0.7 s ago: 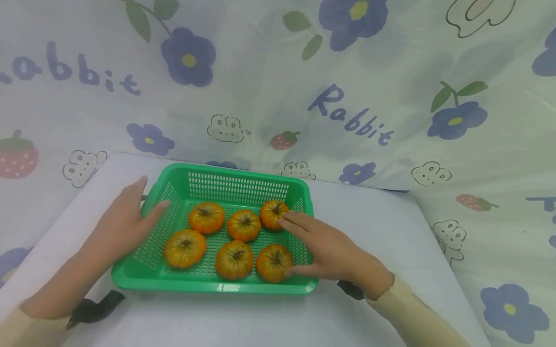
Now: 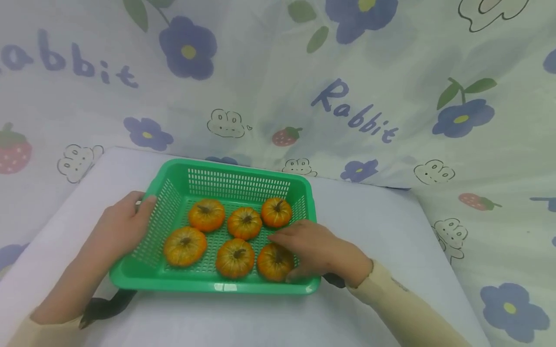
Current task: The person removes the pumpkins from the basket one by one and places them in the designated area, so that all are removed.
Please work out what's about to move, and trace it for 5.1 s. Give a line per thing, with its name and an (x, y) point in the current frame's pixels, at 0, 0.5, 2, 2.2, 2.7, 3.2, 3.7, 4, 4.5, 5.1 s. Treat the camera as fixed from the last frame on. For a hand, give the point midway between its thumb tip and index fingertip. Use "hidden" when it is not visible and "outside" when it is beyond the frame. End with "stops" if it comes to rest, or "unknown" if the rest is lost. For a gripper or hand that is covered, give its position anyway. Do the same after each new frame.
small orange pumpkin: (275, 262) (275, 262) (269, 257) (268, 256) (269, 254) (269, 251) (271, 245) (279, 235) (293, 227) (310, 216)
right hand: (272, 262) (273, 263) (263, 259) (263, 258) (264, 258) (264, 255) (267, 246) (275, 237) (289, 229) (309, 219)

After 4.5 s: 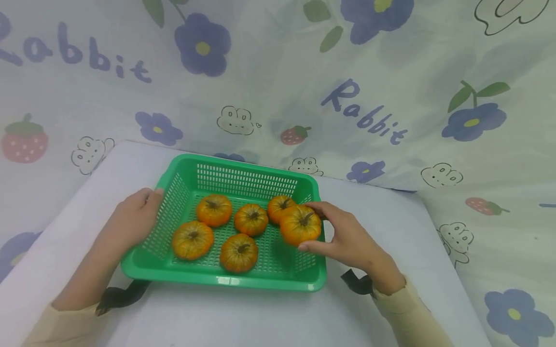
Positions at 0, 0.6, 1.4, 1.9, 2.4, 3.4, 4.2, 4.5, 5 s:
small orange pumpkin: (301, 226) (318, 214) (341, 209) (346, 212) (335, 220) (329, 223) stops
right hand: (296, 228) (316, 218) (341, 212) (347, 214) (333, 222) (327, 230) (327, 231) (328, 228) (333, 223)

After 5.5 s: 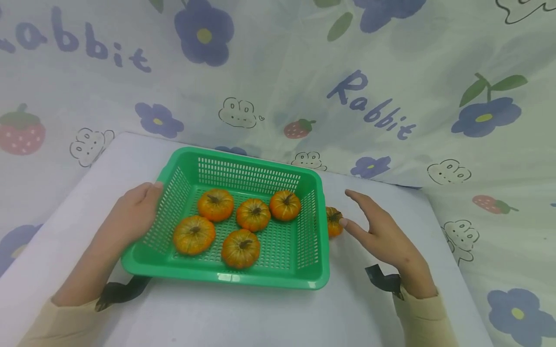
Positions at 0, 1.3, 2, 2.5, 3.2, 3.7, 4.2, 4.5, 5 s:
right hand: (339, 208) (285, 217) (278, 211) (277, 210) (278, 215) (275, 213) (279, 216) (279, 214) (277, 211)

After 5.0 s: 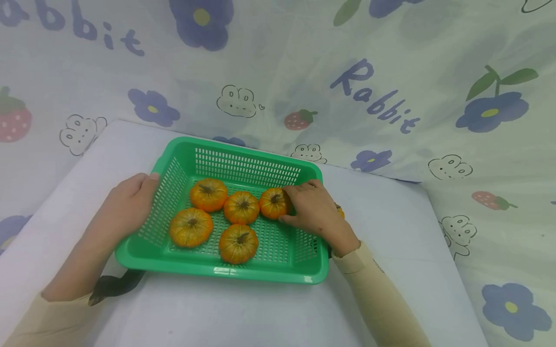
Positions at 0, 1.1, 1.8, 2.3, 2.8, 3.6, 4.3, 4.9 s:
small orange pumpkin: (275, 203) (273, 200) (272, 196) (272, 192) (275, 197) (307, 207) (356, 206) (384, 202)
right hand: (276, 205) (274, 202) (273, 197) (274, 193) (279, 199) (310, 212) (363, 212) (387, 205)

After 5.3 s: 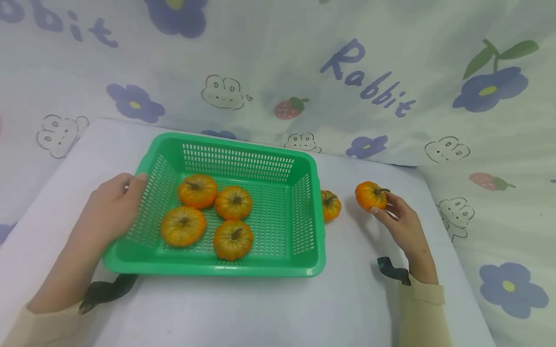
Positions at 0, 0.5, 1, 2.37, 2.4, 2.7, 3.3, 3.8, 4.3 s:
small orange pumpkin: (371, 197) (356, 203) (353, 206) stops
right hand: (376, 199) (361, 207) (356, 210) (355, 210) (355, 210) (355, 209) (357, 210) (367, 204) (367, 196)

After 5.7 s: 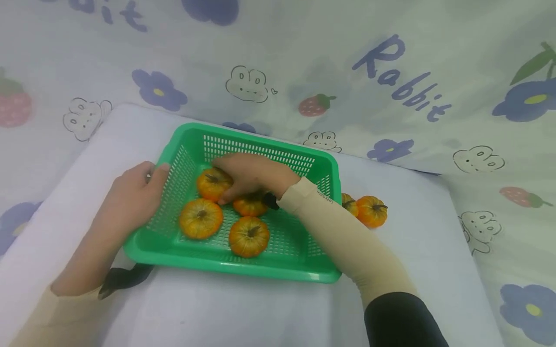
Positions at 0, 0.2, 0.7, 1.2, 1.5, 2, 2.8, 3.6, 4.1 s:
right hand: (206, 184) (204, 184) (207, 188) (207, 188) (207, 189) (208, 191) (209, 192) (211, 195) (208, 189)

